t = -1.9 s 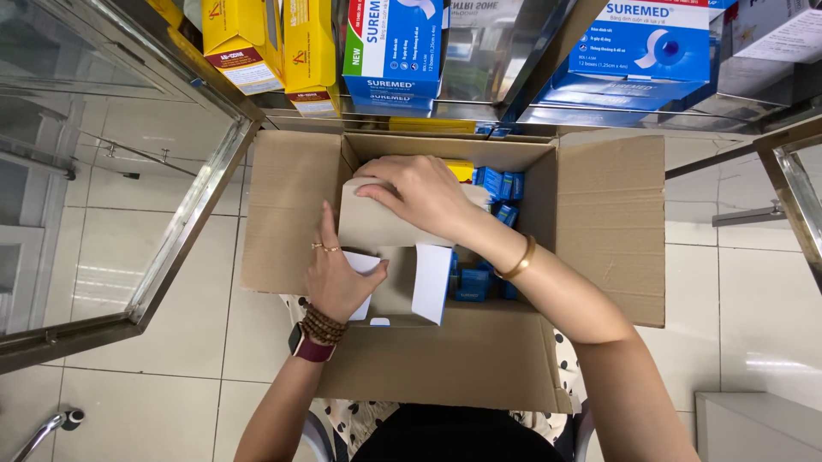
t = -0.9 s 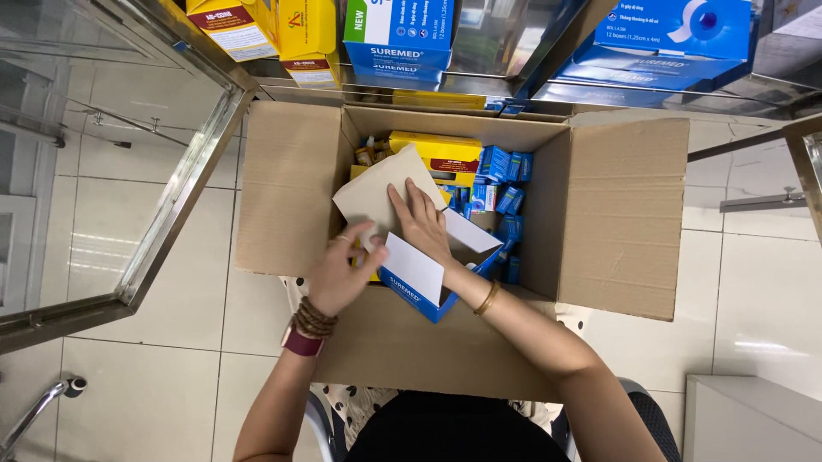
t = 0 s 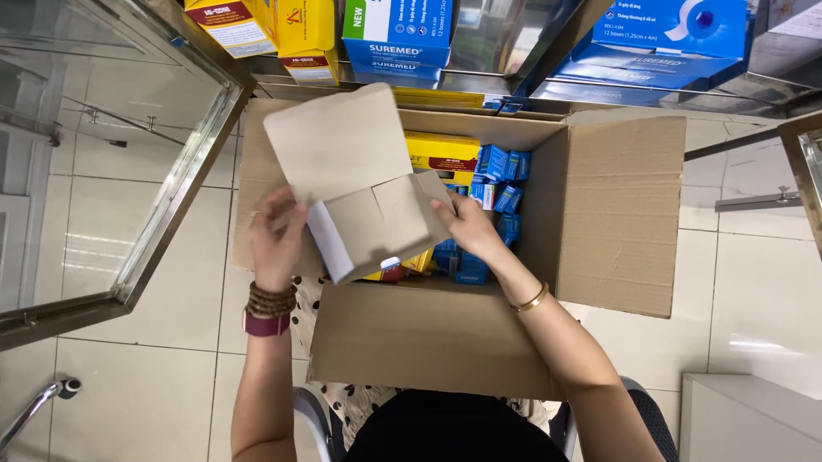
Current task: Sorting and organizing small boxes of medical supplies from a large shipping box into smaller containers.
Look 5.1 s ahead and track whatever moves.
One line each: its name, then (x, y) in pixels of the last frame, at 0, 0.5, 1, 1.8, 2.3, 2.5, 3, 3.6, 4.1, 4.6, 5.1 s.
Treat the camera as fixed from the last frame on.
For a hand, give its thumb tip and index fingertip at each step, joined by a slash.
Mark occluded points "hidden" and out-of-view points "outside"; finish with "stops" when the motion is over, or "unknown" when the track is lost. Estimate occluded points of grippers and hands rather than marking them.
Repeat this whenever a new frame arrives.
blue and white Suremed carton with lid: (375, 218) (363, 212) (364, 209) (367, 203) (365, 204) (358, 204) (357, 204) (358, 205) (357, 201) stops
small blue Suremed tape box: hidden hidden hidden (471, 262) (385, 298) (365, 203) (388, 205) (392, 205) (390, 178) stops
left hand: (303, 206)/(293, 191) (307, 239)/(308, 217) (340, 229)/(318, 178) (318, 220)/(314, 180) (314, 222)/(313, 187) stops
right hand: (435, 200)/(432, 198) (441, 203)/(436, 206) (450, 188)/(440, 197) (474, 263)/(465, 240) (403, 306)/(388, 286) (385, 229)/(371, 219) (396, 227)/(389, 182) (402, 227)/(391, 189) (408, 192)/(402, 183) (469, 162)/(471, 169) (501, 199)/(508, 183)

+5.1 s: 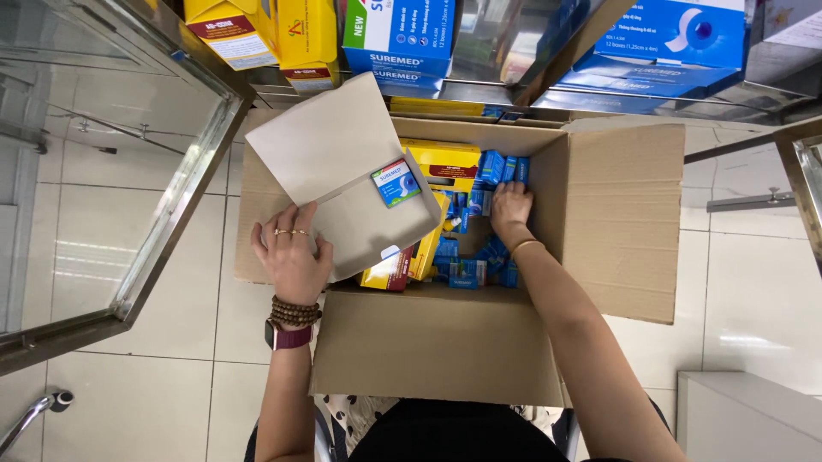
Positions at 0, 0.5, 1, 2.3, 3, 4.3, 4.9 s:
blue and white Suremed carton with lid: (362, 208) (359, 211) (354, 212) (357, 215) (355, 212) (340, 206) (292, 205)
small blue Suremed tape box: hidden (476, 221) (386, 234) (409, 217) (397, 197) stops
left hand: (317, 239)/(312, 204) (314, 239)/(309, 206) (314, 240)/(308, 207) (313, 240)/(307, 208) (313, 239)/(307, 207) (323, 257)/(307, 242) (307, 253)/(293, 236)
right hand: (499, 204)/(505, 189) (497, 199)/(483, 214) (389, 262)/(370, 218) (406, 249)/(396, 237) (496, 230)/(494, 203) (360, 244)/(352, 213) (327, 257)/(317, 229)

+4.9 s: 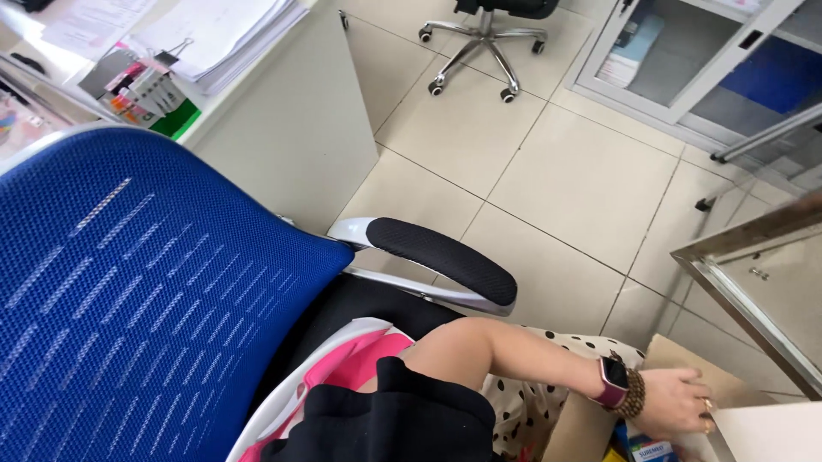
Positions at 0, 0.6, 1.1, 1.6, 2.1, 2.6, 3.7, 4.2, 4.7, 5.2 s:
blue and white Suremed carton with lid: (758, 439) outside outside outside outside outside outside outside outside outside
left hand: (674, 431)/(703, 423) outside/(716, 460) outside outside outside outside outside outside outside outside
right hand: (639, 433)/(681, 432) outside outside outside outside outside outside outside outside outside

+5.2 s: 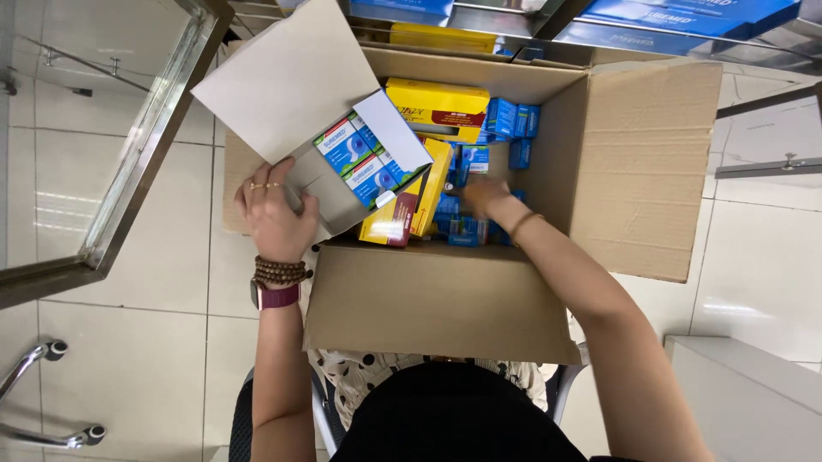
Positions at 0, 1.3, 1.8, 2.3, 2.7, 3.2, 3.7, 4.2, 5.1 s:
small blue Suremed tape box: hidden (337, 183) (314, 176) (315, 170) (319, 176) (314, 180) (304, 172) stops
left hand: (303, 196)/(290, 162) (303, 191)/(292, 162) (303, 179)/(291, 159) (305, 183)/(294, 164) (301, 180)/(283, 159) (286, 183)/(259, 152) (308, 183)/(260, 149) (297, 178)/(250, 144) (300, 184)/(253, 150)
right hand: (481, 208)/(479, 199) (334, 178)/(320, 169) (328, 208)/(306, 154) (333, 201)/(305, 149) (339, 197)/(306, 145) (337, 202)/(292, 163) (337, 197)/(328, 159) (463, 176)/(480, 165) (487, 180)/(484, 157)

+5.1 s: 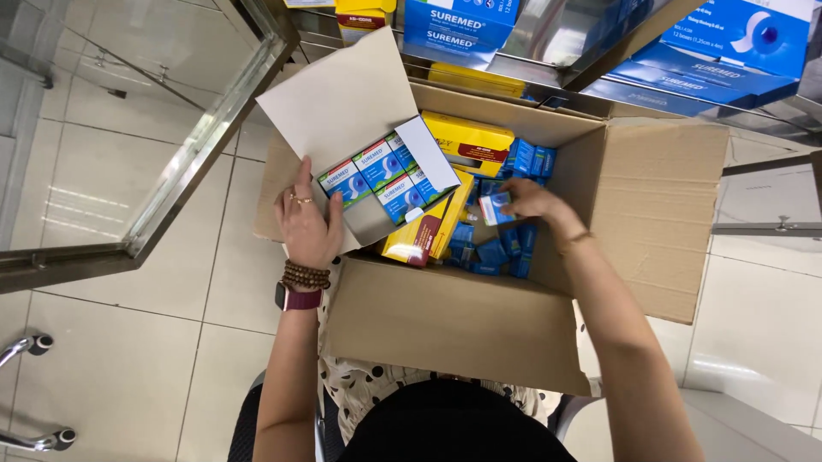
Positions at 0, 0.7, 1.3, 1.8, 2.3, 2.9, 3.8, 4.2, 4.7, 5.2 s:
small blue Suremed tape box: (496, 208) (370, 217) (368, 221) (372, 225) (370, 224) stops
small blue Suremed tape box: hidden hidden hidden hidden hidden hidden hidden (498, 240) (378, 191) (381, 189)
right hand: (501, 212)/(499, 190) (374, 210)/(392, 197) (385, 224)/(361, 213) (391, 243)/(355, 217) (387, 238)/(356, 216) (385, 236)/(356, 215) (495, 227)/(492, 213) (505, 240)/(494, 220) (401, 214)/(384, 201) (394, 214)/(373, 203)

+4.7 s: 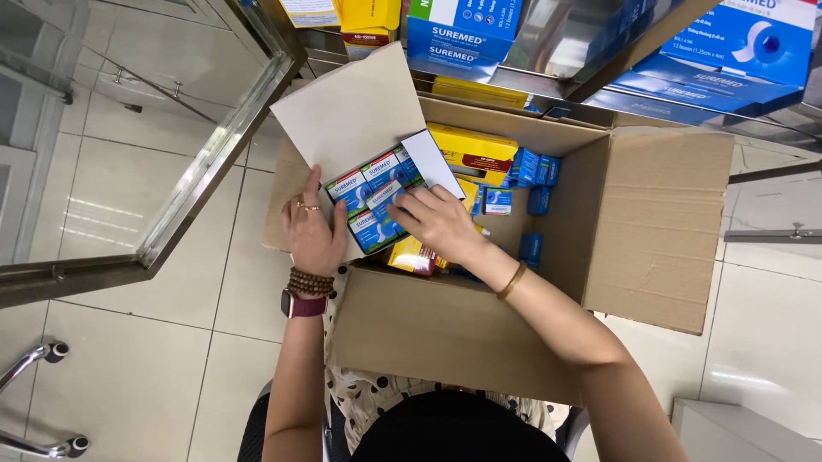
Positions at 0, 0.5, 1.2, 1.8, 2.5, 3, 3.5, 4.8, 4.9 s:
small blue Suremed tape box: (387, 200) (389, 199) (413, 157) stops
small blue Suremed tape box: hidden hidden hidden hidden (460, 244) hidden hidden (434, 194) (434, 194)
small blue Suremed tape box: hidden hidden hidden hidden hidden hidden hidden (490, 240) (447, 230)
right hand: (409, 223)/(392, 210) (402, 223)/(381, 212) (437, 165)/(417, 144) (479, 266)/(478, 248) (481, 242)/(460, 222) (412, 211)/(402, 219) (426, 208)/(428, 205) (513, 256)/(493, 234) (473, 234)/(457, 219)

